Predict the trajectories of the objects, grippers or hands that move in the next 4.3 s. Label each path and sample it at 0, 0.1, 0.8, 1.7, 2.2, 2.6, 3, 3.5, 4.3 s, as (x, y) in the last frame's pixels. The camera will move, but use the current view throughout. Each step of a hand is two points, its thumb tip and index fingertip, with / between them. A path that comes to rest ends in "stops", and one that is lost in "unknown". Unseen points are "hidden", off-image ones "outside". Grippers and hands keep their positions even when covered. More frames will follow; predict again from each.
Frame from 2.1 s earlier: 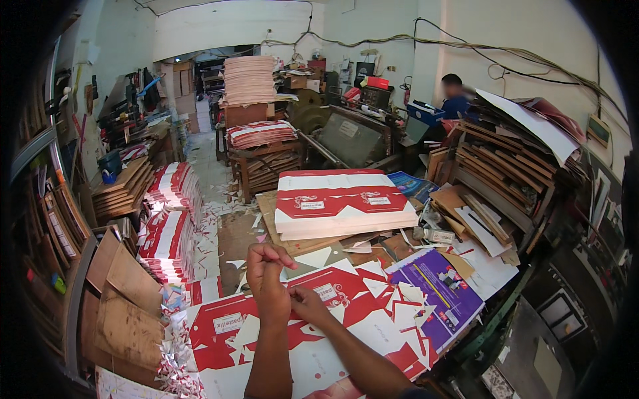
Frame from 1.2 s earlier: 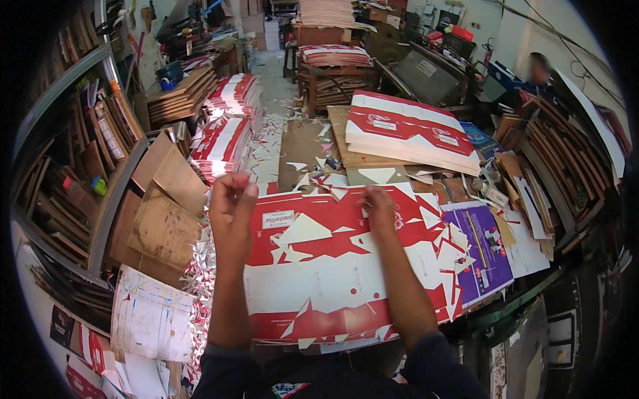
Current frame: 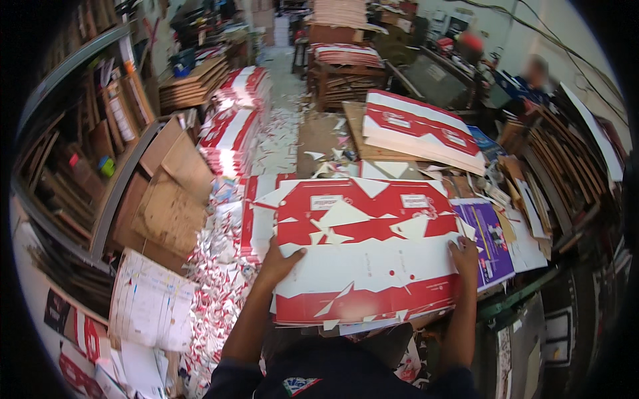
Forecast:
handful of red and white paper scraps: (467, 231) (467, 231) (467, 231) (467, 231) (470, 224) (471, 216) (500, 219) (256, 209) hidden
white triangular offcuts with long edge strip: (370, 187) (372, 187) (376, 188) (380, 186) (382, 186) (378, 187) (369, 186) (376, 188) (398, 166)
wad of white triangular corner offcuts: (438, 187) (439, 187) (442, 189) (445, 188) (444, 188) (441, 186) (436, 185) (441, 189) (457, 177)
wad of white triangular corner offcuts: (287, 187) (287, 187) (286, 187) (286, 185) (285, 185) (286, 187) (283, 188) (280, 173) (274, 140)
left hand: (303, 250)/(282, 234) (301, 250)/(281, 234) (270, 195)/(272, 199) (291, 229)/(292, 231) (294, 227)/(287, 227) (295, 230)/(287, 233) (294, 232)/(284, 230) (300, 231)/(289, 223) (303, 228)/(292, 206)
right hand: (451, 243)/(461, 239) (451, 245)/(461, 240) (455, 255)/(465, 249) (458, 260)/(470, 258) (461, 219)/(465, 215) (464, 212)/(467, 227) (505, 202)/(502, 214) (264, 235)/(272, 203) (455, 219)/(464, 216)

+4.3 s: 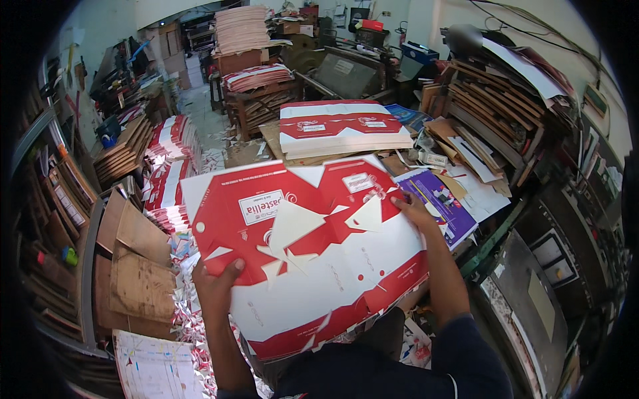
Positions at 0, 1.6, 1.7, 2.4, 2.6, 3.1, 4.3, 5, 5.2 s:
stack of red and white printed carton sheets: (315, 254) (301, 176) (304, 174) (309, 176) (306, 180) (293, 181) (311, 180) (310, 167) (303, 167)
white triangular offcuts with long edge strip: (310, 175) (288, 102) (292, 99) (301, 96) (296, 103) (242, 40) hidden hidden hidden
wad of white triangular corner offcuts: (373, 162) (438, 123) (437, 120) (458, 143) (447, 132) (438, 148) (438, 131) stops
wad of white triangular corner offcuts: (195, 191) (152, 165) (161, 161) (155, 164) (160, 171) (151, 175) (147, 167) (151, 171) (150, 174)
left hand: (240, 262)/(226, 245) (207, 213)/(199, 205) (213, 208)/(203, 200) (214, 207)/(202, 198) (213, 210)/(203, 201) (203, 215)/(191, 206) (189, 184)/(144, 178) (411, 116)/(378, 110) (406, 112)/(374, 111)
right hand: (392, 199)/(402, 192) (404, 181)/(405, 174) (405, 180)/(406, 173) (269, 89)/(297, 64) (265, 79)/(296, 94) outside/(261, 14) (431, 132)/(424, 130) (436, 135)/(426, 134) (434, 133)/(421, 135)

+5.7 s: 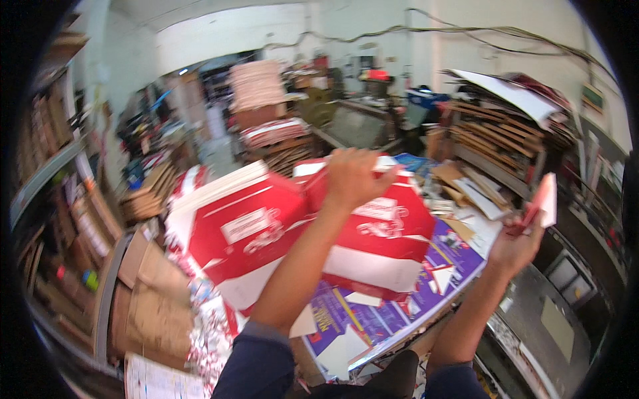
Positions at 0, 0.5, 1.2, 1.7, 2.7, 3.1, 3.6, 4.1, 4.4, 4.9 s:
stack of red and white printed carton sheets: (312, 231) (303, 239) (302, 235) (298, 237) (299, 237) (299, 238) (300, 240) (294, 241) (301, 241) (301, 241)
wad of white triangular corner offcuts: (544, 202) (437, 134) hidden hidden hidden hidden hidden hidden hidden hidden
wad of white triangular corner offcuts: (180, 226) (189, 221) (182, 212) (192, 212) (173, 298) (136, 336) hidden hidden hidden hidden
small bunch of thin paper slivers: hidden (214, 263) (214, 263) (215, 265) (228, 289) (226, 274) (224, 273) (216, 271) (211, 260) (207, 274)
left hand: (398, 169)/(371, 168) (289, 179)/(257, 153) (188, 199)/(192, 202) (195, 195)/(205, 207) (148, 271)/(170, 289) (114, 324)/(128, 330) (226, 269)/(220, 256) (220, 264)/(217, 255) (218, 253)/(220, 251) (201, 270)/(201, 271)
right hand: (542, 212)/(533, 202) (396, 178)/(426, 152) (252, 167)/(265, 165) (258, 166)/(274, 180) (259, 165)/(268, 178) (266, 165)/(272, 176) (267, 163)/(277, 179) (267, 163)/(272, 178) stops

